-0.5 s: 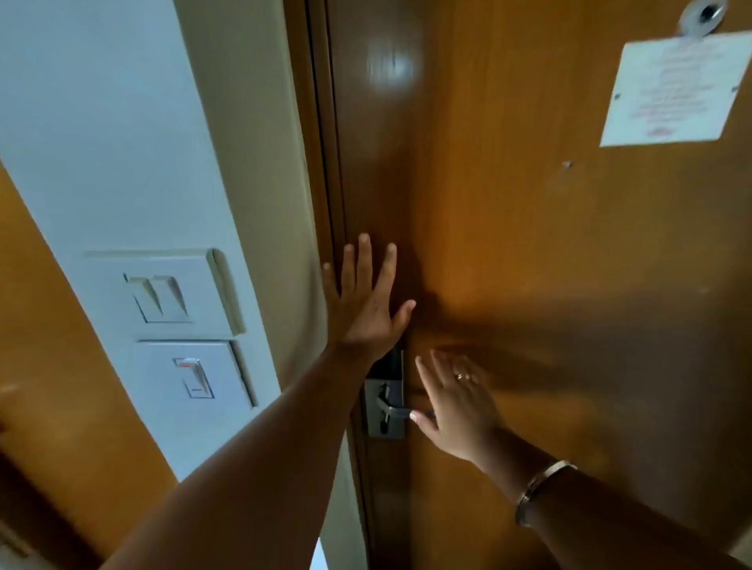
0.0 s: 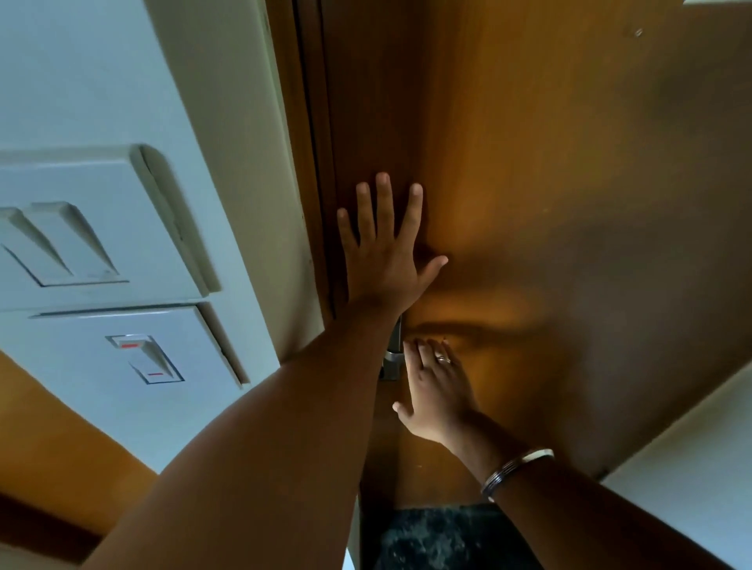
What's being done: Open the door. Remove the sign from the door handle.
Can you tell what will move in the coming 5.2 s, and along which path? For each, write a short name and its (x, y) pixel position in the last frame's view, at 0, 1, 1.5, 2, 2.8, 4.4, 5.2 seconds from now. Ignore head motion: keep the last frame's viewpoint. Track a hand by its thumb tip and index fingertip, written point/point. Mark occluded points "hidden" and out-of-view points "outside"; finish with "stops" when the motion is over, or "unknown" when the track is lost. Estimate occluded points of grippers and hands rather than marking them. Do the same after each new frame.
brown wooden door: (529, 200) (561, 248) (627, 311) outside hidden hidden outside
white do-not-disturb hanger sign: hidden hidden hidden outside outside outside (445, 569)
left hand: (444, 257)/(408, 186) (471, 305)/(437, 236) (425, 502)/(429, 430) (377, 557)/(376, 453) outside (610, 549)/(655, 526) (444, 483)/(464, 452)
right hand: (387, 397)/(405, 333) (426, 489)/(429, 410) outside/(487, 536) outside outside outside outside

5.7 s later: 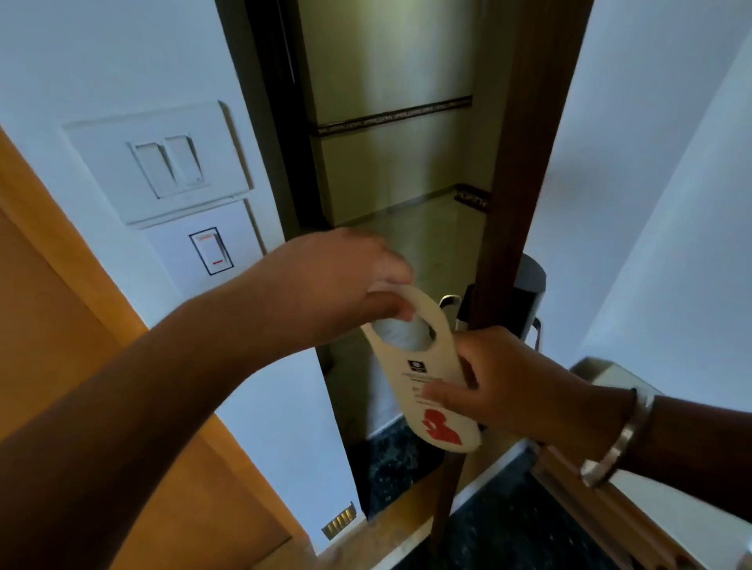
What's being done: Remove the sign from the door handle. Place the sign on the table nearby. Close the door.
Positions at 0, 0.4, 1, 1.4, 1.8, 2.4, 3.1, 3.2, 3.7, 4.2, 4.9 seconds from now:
brown wooden door: (508, 212) (508, 212) (508, 212) (508, 212) (508, 212) (570, 176) (532, 141) (525, 137) (453, 133) (405, 129) (382, 132)
white do-not-disturb hanger sign: (423, 374) (644, 436) (715, 426) (667, 463) (666, 463) (666, 463) hidden hidden hidden hidden hidden
left hand: (417, 302)/(402, 303) (674, 409)/(678, 371) (658, 378)/(651, 374) (612, 423)/(613, 422) (620, 417)/(610, 404) (611, 283)/(597, 231) (522, 243)/(519, 178) (506, 241)/(503, 178) (414, 217)/(394, 170) (340, 202)/(323, 160) (326, 188)/(298, 152)
right hand: (420, 388)/(421, 358) (619, 423)/(615, 418) (722, 414)/(718, 415) (680, 453)/(676, 456) (677, 444)/(666, 436) (626, 295)/(613, 251) (491, 284)/(504, 216) (481, 280)/(494, 215) (412, 244)/(423, 181) (368, 228)/(371, 167) (350, 214)/(348, 162)

